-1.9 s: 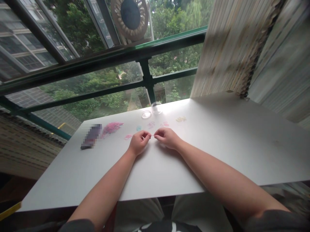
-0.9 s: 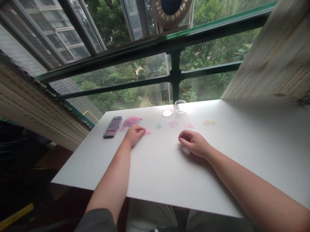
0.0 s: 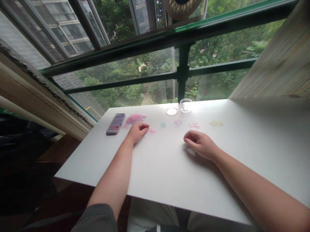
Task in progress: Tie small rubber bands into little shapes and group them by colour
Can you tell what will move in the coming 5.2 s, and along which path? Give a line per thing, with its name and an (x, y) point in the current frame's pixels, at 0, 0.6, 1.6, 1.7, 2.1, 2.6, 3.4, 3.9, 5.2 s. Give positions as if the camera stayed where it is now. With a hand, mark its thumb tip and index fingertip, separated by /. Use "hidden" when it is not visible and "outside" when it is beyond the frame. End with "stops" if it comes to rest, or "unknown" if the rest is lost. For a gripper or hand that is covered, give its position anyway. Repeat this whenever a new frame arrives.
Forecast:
left hand: (148, 129)/(149, 127) (148, 129)/(150, 127) (148, 129)/(148, 127) (147, 128)/(148, 126) (147, 127)/(147, 126) (149, 133)/(153, 127) (147, 132)/(151, 125) (137, 126)/(136, 121) (130, 128)/(131, 127)

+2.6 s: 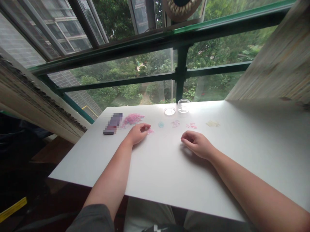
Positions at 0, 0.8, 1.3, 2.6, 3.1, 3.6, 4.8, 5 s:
pale pink rubber band: hidden hidden hidden hidden (129, 127) (160, 129) (178, 143) (179, 143)
left hand: (147, 133)/(151, 128) (145, 132)/(149, 125) (135, 125)/(134, 121) (128, 127)/(129, 127) (128, 127)/(128, 128) (158, 129)/(159, 130) (179, 144)/(175, 143) (179, 147)/(177, 143)

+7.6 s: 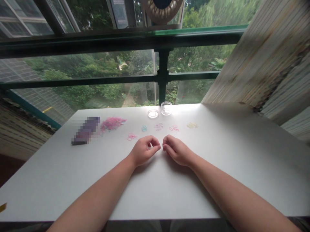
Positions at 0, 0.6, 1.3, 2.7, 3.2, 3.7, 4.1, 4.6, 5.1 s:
pale pink rubber band: (161, 147) (160, 145) (162, 150) (162, 150) (170, 189) (165, 198) stops
bunch of knotted pink rubber bands: (174, 129) (174, 129) (174, 129) (170, 137) (154, 139) (139, 137) (139, 137) (139, 138) (148, 135)
left hand: (160, 147)/(159, 147) (157, 144)/(156, 145) (160, 149)/(158, 150) (160, 150)/(159, 150) (163, 185)/(167, 188) (162, 196)/(163, 196) stops
right hand: (166, 147)/(165, 148) (167, 145)/(167, 146) (182, 135)/(178, 133) (171, 136)/(174, 141) (155, 138)/(155, 141) (142, 135)/(142, 137) (141, 136)/(142, 137) (141, 136)/(142, 137) (150, 135)/(149, 136)

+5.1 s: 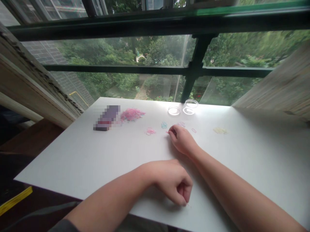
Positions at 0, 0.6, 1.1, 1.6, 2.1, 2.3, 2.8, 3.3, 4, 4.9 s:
pale pink rubber band: (188, 206) (186, 202) (185, 148) (184, 149) (158, 126) (148, 129) (148, 129) (147, 128) hidden hidden
bunch of knotted pink rubber bands: (168, 133) (194, 130) stops
left hand: (183, 204)/(185, 204) (181, 201)/(184, 200) (183, 149)/(182, 149) (183, 149)/(180, 148) (157, 127)/(157, 126) (146, 128)/(147, 127) (146, 130)/(148, 128) (147, 129)/(147, 128) (149, 129)/(149, 129) (132, 112)/(136, 108)
right hand: (170, 132)/(169, 134) (199, 129)/(198, 131) (203, 130)/(198, 128) (205, 130)/(198, 126) (203, 131)/(198, 130) (203, 132)/(198, 131) (202, 132)/(199, 131) (202, 132)/(200, 133) (197, 134)/(207, 142) (196, 146)/(209, 155)

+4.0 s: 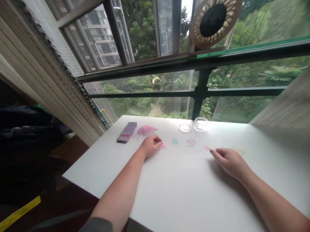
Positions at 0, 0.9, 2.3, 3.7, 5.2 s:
light pink rubber band: hidden hidden (145, 129) (202, 152) (206, 165)
left hand: (162, 144)/(162, 143) (148, 128)/(151, 125) (145, 131)/(145, 131) (202, 152)/(197, 152) (204, 165)/(203, 165)
right hand: (210, 152)/(222, 161) (209, 165)/(225, 176) (210, 166)/(225, 177) (206, 167)/(208, 163) (211, 169)/(212, 170)

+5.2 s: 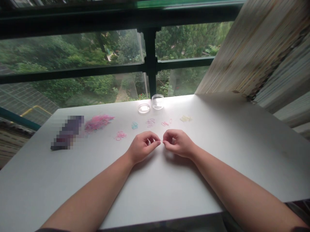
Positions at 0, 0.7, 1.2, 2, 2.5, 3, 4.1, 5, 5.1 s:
light pink rubber band: (162, 142) (160, 147) (158, 147) (159, 145) (159, 145) (158, 144) (169, 125) hidden hidden
left hand: (160, 143)/(159, 143) (158, 148)/(159, 148) (155, 148)/(155, 149) (156, 147)/(155, 146) (156, 147)/(156, 146) (156, 146)/(156, 145) (155, 147)/(156, 148) stops
right hand: (166, 144)/(166, 145) (165, 147)/(165, 149) (165, 149)/(165, 150) (162, 148)/(163, 149) (165, 146)/(163, 146) (162, 146)/(162, 147) (170, 125)/(168, 126) (172, 123)/(170, 124) (175, 122)/(174, 126)

